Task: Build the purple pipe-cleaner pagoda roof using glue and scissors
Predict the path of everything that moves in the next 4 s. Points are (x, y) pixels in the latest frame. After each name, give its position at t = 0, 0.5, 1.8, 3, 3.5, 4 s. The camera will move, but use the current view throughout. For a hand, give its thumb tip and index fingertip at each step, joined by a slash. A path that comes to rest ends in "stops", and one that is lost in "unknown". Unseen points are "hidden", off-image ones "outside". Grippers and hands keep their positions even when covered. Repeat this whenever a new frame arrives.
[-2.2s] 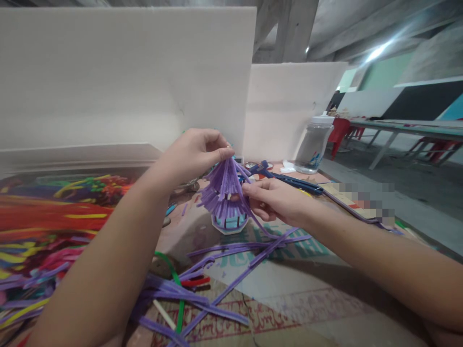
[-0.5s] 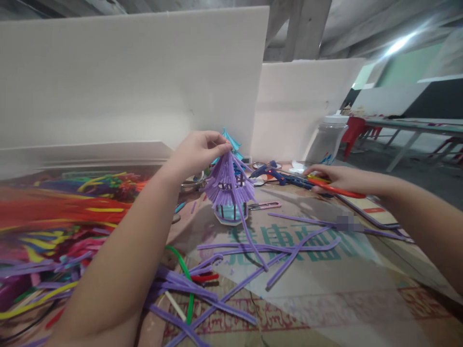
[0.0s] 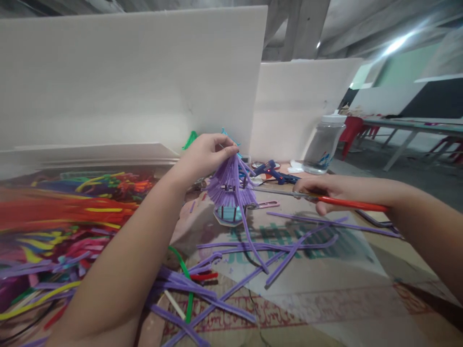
red-handled scissors: (322, 200) (309, 208) (299, 212) hidden (294, 233) (291, 221)
long purple pipe cleaner: (248, 236) (250, 241) (241, 252) (237, 260) stops
left hand: (238, 149)/(234, 156) (247, 151)/(245, 158) (245, 151)/(243, 157) (243, 150)/(240, 157) (234, 147)/(230, 154) (231, 146)/(231, 149)
right hand: (309, 212)/(303, 203) (296, 223)/(291, 208) (290, 220)/(285, 216) unknown

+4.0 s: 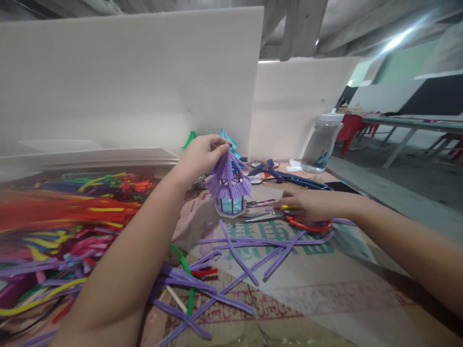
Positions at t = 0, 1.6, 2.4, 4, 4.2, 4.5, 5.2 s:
long purple pipe cleaner: (236, 255) (227, 227) (216, 237) (259, 231) (262, 192) (271, 193) (261, 197)
right hand: (297, 219)/(275, 210) (234, 230)/(238, 237) (224, 241)/(223, 243) (239, 201)/(243, 217) (249, 179)/(248, 194) (251, 175)/(254, 184) (241, 172)/(251, 181)

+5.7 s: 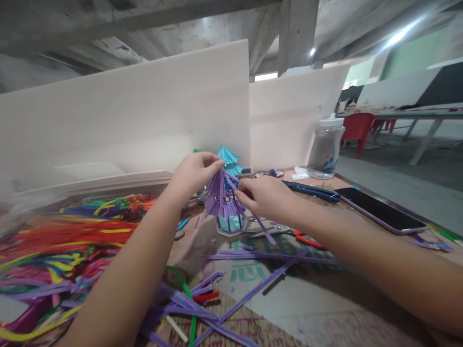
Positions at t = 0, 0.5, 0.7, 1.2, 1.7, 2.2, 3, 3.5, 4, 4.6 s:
purple pipe-cleaner pagoda: (226, 200) (214, 200) (214, 203) (220, 206) stops
blue hot glue gun: (275, 173) (275, 173) (275, 173) (265, 180) (281, 153) (259, 162) (250, 170) (251, 174) (248, 172) (247, 175)
long purple pipe cleaner: (252, 212) (277, 222) (262, 235) stops
left hand: (224, 162)/(222, 168) (207, 160)/(206, 164) (205, 161)/(205, 165) (218, 167)/(217, 172) (215, 167)/(216, 171) (214, 166)/(213, 171) (216, 167)/(214, 173) stops
right hand: (237, 192)/(244, 200) (258, 198)/(266, 205) (263, 189)/(272, 194) (270, 188)/(269, 180) (275, 162)/(276, 168) (252, 176)/(254, 172) (245, 184)/(252, 181) (244, 188)/(252, 184) (242, 186)/(254, 182) (242, 190)/(254, 185)

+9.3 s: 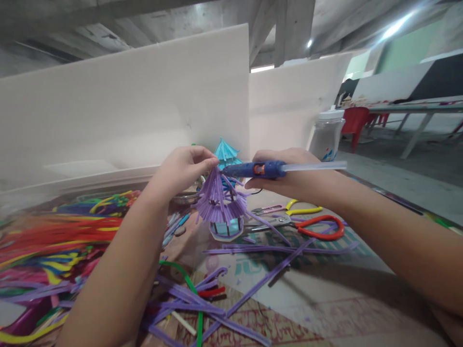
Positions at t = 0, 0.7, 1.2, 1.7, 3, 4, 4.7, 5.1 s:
right hand: (249, 183)/(256, 176) (248, 184)/(258, 176) (249, 185)/(260, 179) (251, 186)/(259, 179) (255, 192)/(260, 184) stops

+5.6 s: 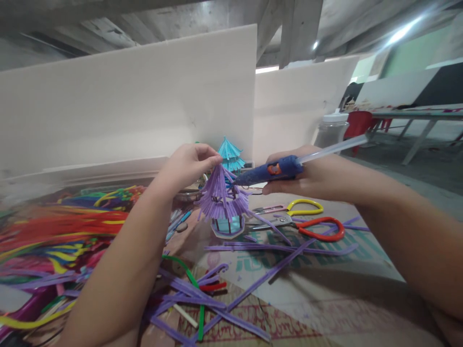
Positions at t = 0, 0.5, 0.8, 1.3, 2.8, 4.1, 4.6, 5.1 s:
right hand: (263, 190)/(267, 185) (262, 186)/(262, 179) (261, 188)/(262, 181) (259, 187)/(261, 179) (259, 191)/(263, 186) (258, 186)/(258, 177) (257, 187)/(259, 174) (259, 187)/(262, 175)

